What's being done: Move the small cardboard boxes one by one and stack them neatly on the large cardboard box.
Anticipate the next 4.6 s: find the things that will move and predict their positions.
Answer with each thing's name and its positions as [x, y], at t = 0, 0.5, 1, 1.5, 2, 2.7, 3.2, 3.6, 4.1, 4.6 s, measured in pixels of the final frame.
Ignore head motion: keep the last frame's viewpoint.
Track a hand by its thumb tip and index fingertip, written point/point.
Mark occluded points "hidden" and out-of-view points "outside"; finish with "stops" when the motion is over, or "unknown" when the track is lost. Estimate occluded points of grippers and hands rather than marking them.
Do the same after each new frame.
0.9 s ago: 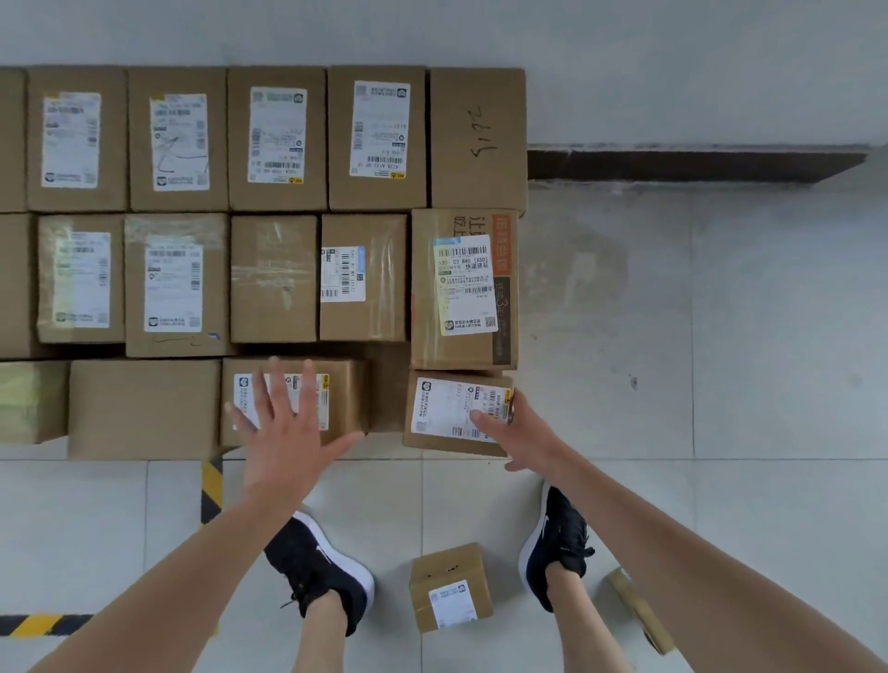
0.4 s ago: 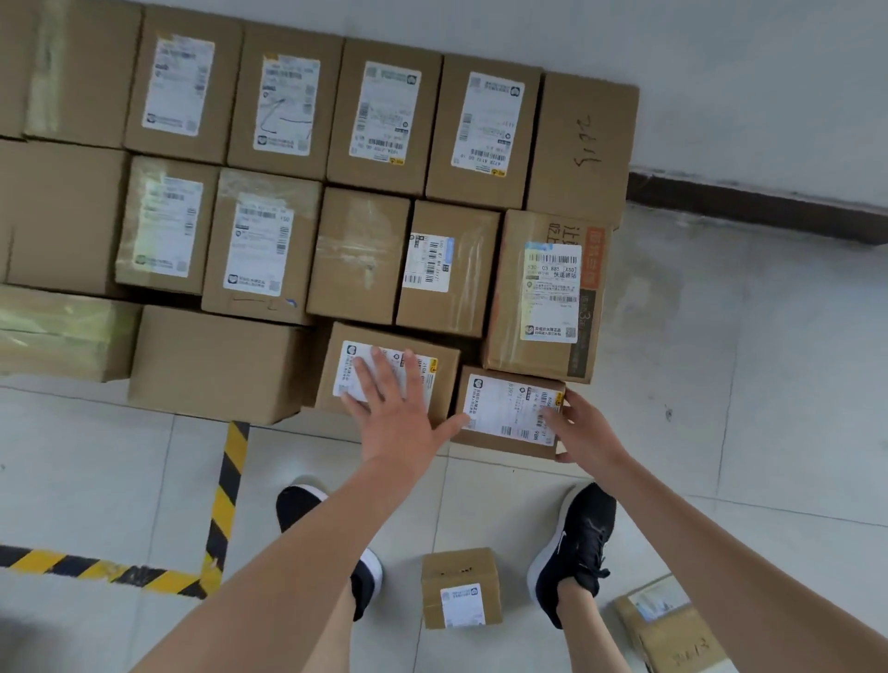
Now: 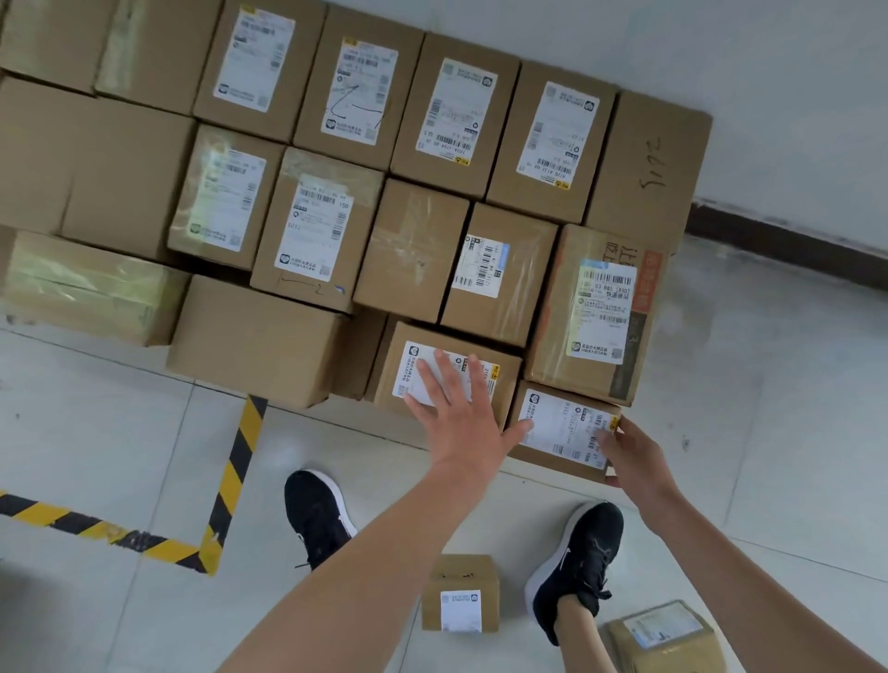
plain brown cardboard box: [254, 341] [254, 341] [272, 346] [304, 355] stops
cardboard box wrapped in yellowish tape: [90, 289] [90, 289] [90, 289] [90, 289] [107, 283] [162, 299] [155, 305] stops
tiny cardboard box with white label: [461, 594] [461, 594] [461, 594] [461, 594] [461, 594] [461, 594] [461, 594] [461, 594] [464, 585] [363, 624]
small cardboard box with handwritten number: [666, 642] [666, 642] [666, 642] [666, 642] [666, 642] [666, 642] [666, 642] [666, 642] [684, 667] outside
left hand: [527, 415]/[465, 355] [466, 392]/[426, 345] [321, 350]/[271, 317] [338, 353]/[304, 320] [154, 283]/[76, 234] [216, 311]/[164, 269] [471, 573]/[450, 516] [526, 644]/[528, 572] [471, 630]/[510, 578] [406, 655]/[439, 560]
right hand: [601, 433]/[592, 419] [605, 419]/[635, 395] [587, 416]/[600, 398] [574, 409]/[630, 379] [304, 333]/[322, 265] [296, 348]/[297, 287] [494, 597]/[484, 542] [633, 662]/[667, 635] [641, 648]/[706, 668] outside/[572, 606]

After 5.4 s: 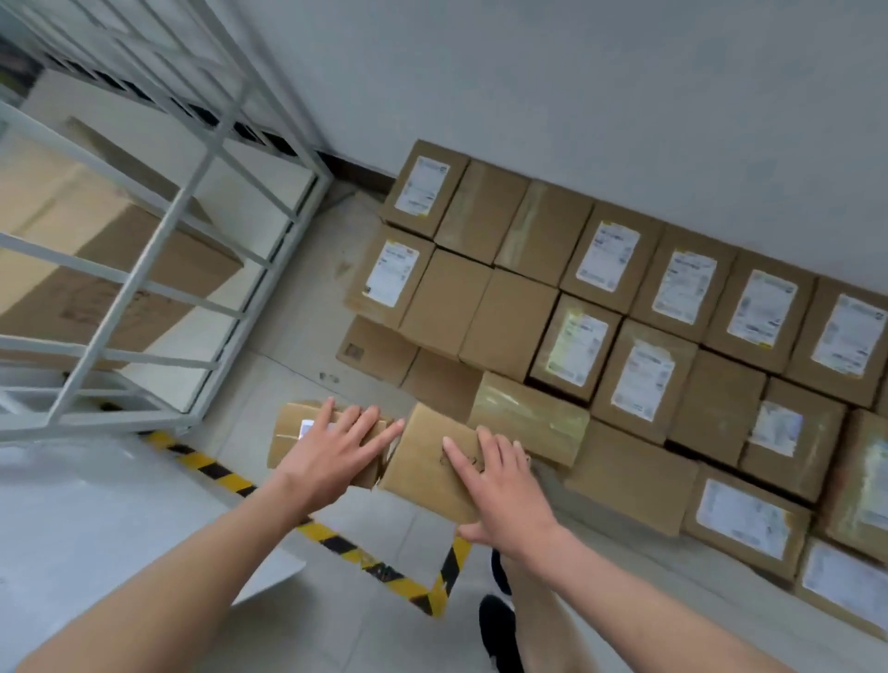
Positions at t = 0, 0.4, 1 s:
tiny cardboard box with white label: [327, 443] [324, 341] [360, 342]
small cardboard box with handwritten number: [441, 465] [393, 384] [426, 375]
left hand: [350, 471]/[400, 409] [334, 359]/[379, 319] [370, 371]/[402, 330]
right hand: [455, 524]/[450, 432] [393, 428]/[394, 357] [423, 414]/[425, 350]

